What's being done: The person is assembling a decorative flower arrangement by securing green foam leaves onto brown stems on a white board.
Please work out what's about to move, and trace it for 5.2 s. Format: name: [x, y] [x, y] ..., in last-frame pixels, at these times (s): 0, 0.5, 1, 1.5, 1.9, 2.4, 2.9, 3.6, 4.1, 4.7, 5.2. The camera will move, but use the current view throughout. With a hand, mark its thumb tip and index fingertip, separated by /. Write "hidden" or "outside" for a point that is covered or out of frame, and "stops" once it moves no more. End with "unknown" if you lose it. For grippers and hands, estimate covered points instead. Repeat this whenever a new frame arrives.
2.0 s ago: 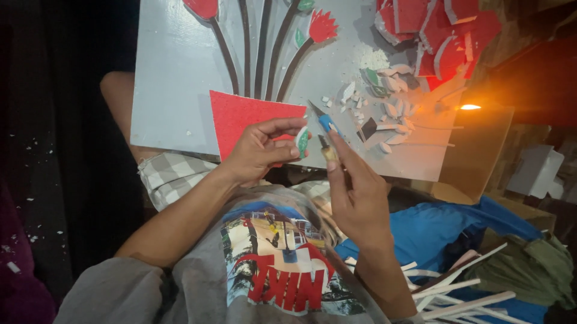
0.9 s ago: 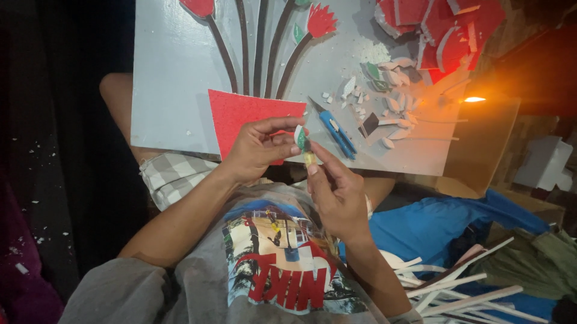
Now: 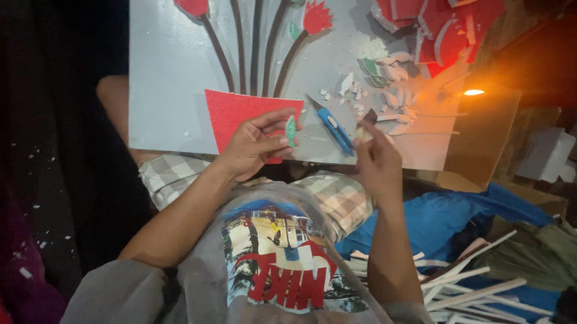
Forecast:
green foam leaf with carved veins: [290, 131] [283, 128] [283, 121] [290, 126] [291, 130] [291, 134] [291, 135] [291, 136] [292, 138] stops
wooden-handled carving tool: [362, 135] [372, 135] [381, 135] stops
blue utility knife: [333, 128] [333, 128] [332, 123] [320, 190] [317, 178] [327, 165] [323, 167] [322, 186] [316, 174] [334, 194] [317, 171]
left hand: [289, 143]/[292, 111] [276, 129]/[280, 108] [275, 125]/[280, 106] [282, 129]/[291, 109] [284, 132]/[292, 112] [286, 133]/[293, 117] [285, 133]/[294, 118] [285, 136]/[295, 118] [285, 137]/[295, 120] [290, 144]/[298, 126] [289, 142]/[299, 121]
right hand: [360, 142]/[362, 124] [359, 119]/[364, 103] [321, 125]/[334, 110] [310, 157]/[307, 137] [306, 158]/[302, 141] [314, 161]/[308, 142] [312, 161]/[304, 143] [314, 165]/[309, 147] [308, 169]/[302, 152] [325, 168]/[321, 150] [313, 172]/[305, 155]

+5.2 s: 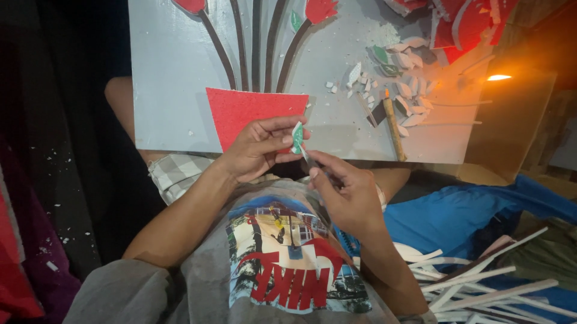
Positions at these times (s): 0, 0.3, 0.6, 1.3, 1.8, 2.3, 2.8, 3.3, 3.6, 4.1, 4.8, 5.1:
green foam leaf with carved veins: [298, 138] [298, 137] [295, 137] [291, 111] [296, 82] [315, 50] [320, 50] [339, 121] [340, 121] [341, 122] [328, 44] [351, 117]
blue utility knife: [316, 171] [316, 176] [338, 194] [343, 142] [344, 135] [351, 139] [349, 139] [356, 141] [358, 130] [357, 146] [361, 135] [362, 140]
left hand: [291, 140]/[301, 117] [290, 142]/[298, 119] [288, 139]/[295, 108] [295, 120]/[291, 98] [304, 91]/[287, 73] [328, 53]/[317, 25] [319, 62]/[323, 34] [343, 127]/[333, 117] [339, 125]/[330, 122] [333, 121]/[330, 118] [319, 53]/[313, 50] [346, 126]/[336, 120]
right hand: [314, 171]/[306, 154] [316, 171]/[309, 154] [338, 164]/[336, 142] [344, 145]/[347, 130] [336, 130]/[346, 122] [346, 136]/[357, 123] [343, 135]/[353, 121] [344, 141]/[363, 124] [343, 134]/[363, 114] [351, 151]/[359, 136] [352, 140]/[361, 127] [358, 146]/[368, 125]

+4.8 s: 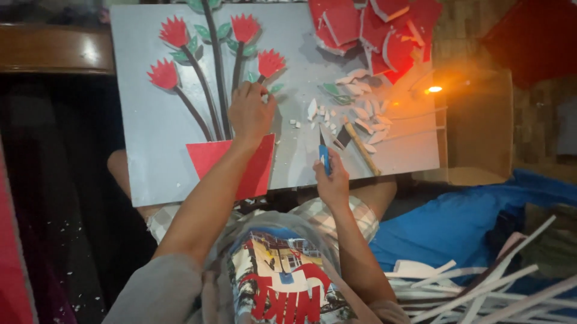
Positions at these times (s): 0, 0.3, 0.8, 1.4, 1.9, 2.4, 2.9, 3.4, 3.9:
green foam leaf with carved veins: [276, 89] [310, 144] [307, 145] [305, 146] [305, 147] [304, 148] [304, 149] [304, 150] [316, 148]
blue utility knife: [325, 158] [325, 163] [321, 173] [311, 178] [310, 178] [310, 179] [309, 177] [310, 176] [334, 167]
left hand: [269, 98]/[264, 96] [307, 152]/[297, 148] [301, 138]/[299, 132] [309, 146]/[316, 140] [309, 147]/[315, 140] stops
right hand: [317, 164]/[324, 151] [322, 168]/[328, 148] [316, 179]/[323, 159] [309, 187]/[314, 163] [308, 188]/[313, 164] [308, 188]/[310, 164] [306, 188]/[307, 164] [309, 190]/[310, 166] [331, 172]/[331, 155]

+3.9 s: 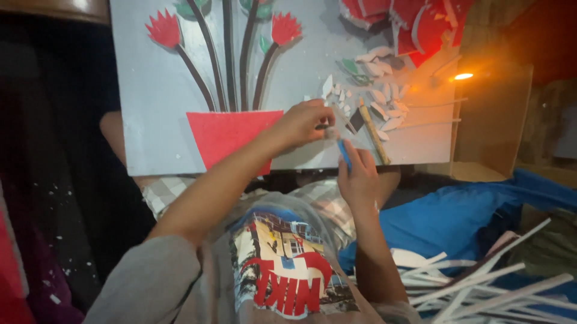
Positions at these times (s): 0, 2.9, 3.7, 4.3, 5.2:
green foam leaf with carved veins: [328, 131] [285, 60] stops
left hand: [321, 134]/[329, 125] [188, 293]/[202, 291] [262, 191]/[262, 180] [247, 192]/[248, 185] [239, 192]/[237, 180]
right hand: [341, 158]/[343, 140] [312, 83]/[314, 69] [404, 126]/[407, 119] [392, 97]/[398, 89] [394, 94]/[398, 76]

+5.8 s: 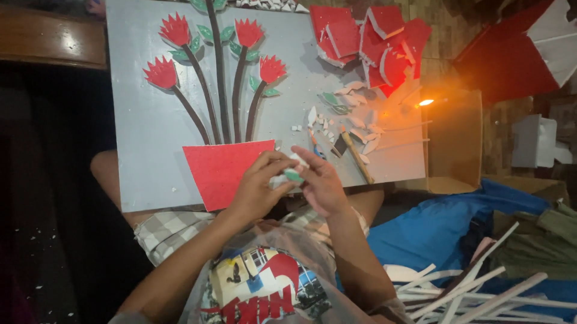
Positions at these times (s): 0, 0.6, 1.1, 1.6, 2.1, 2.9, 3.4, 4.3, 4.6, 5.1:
green and white foam leaf: [293, 176] [244, 173] [221, 175] [242, 167] [271, 163] [283, 161] [287, 161] [286, 160] [285, 161] [289, 152]
green and white foam leaf: [298, 161] [295, 157] [289, 129] [284, 159] [293, 156] [295, 158] [302, 155] stops
left hand: [296, 184]/[297, 161] [250, 177]/[242, 165] [230, 181]/[221, 168] [248, 174]/[242, 161] [272, 169]/[272, 157] [276, 165]/[281, 156] [278, 163]/[282, 156] [278, 165]/[281, 155] [277, 165]/[282, 155] [282, 155]/[285, 148]
right hand: [298, 168]/[297, 147] [293, 162]/[296, 151] [294, 131]/[294, 129] [287, 162]/[288, 151] [296, 160]/[297, 150] [301, 164]/[299, 152] [314, 169]/[314, 156] [318, 152]/[317, 146] [330, 166]/[332, 156] [319, 122]/[325, 112]

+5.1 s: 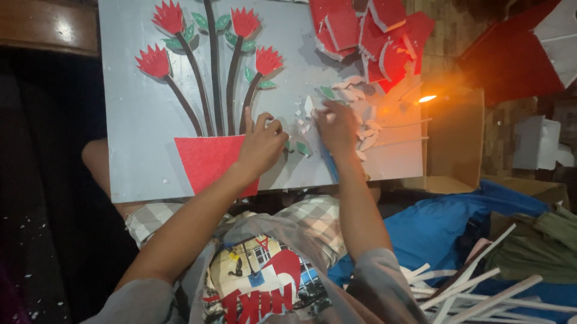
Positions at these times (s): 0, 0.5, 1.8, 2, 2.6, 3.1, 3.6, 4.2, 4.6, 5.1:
wooden-handled carving tool: [347, 154] [347, 154] [347, 154] [347, 154] [347, 154] [339, 134] [342, 136] [277, 177] [256, 180] [234, 179]
green and white foam leaf: [287, 145] [287, 135] [288, 135] [285, 134] [284, 140] [283, 151] [279, 161] [269, 162] [273, 166] [274, 168]
green and white foam leaf: hidden hidden [345, 90] [319, 126] [307, 139] stops
left hand: [279, 147]/[282, 140] [280, 138]/[281, 129] [282, 138]/[283, 128] [279, 135]/[280, 125] [275, 140]/[278, 133] [284, 166]/[282, 154] [281, 167]/[286, 155] [262, 163]/[270, 147] [265, 166]/[273, 151] [269, 169]/[275, 154]
right hand: [318, 114]/[324, 104] [360, 121]/[360, 113] [336, 86]/[339, 80] [317, 141]/[322, 133] [301, 154]/[302, 151] [337, 149]/[338, 144] [350, 143]/[353, 139] [304, 179]/[301, 166] [290, 183]/[286, 168] [279, 183]/[274, 170]

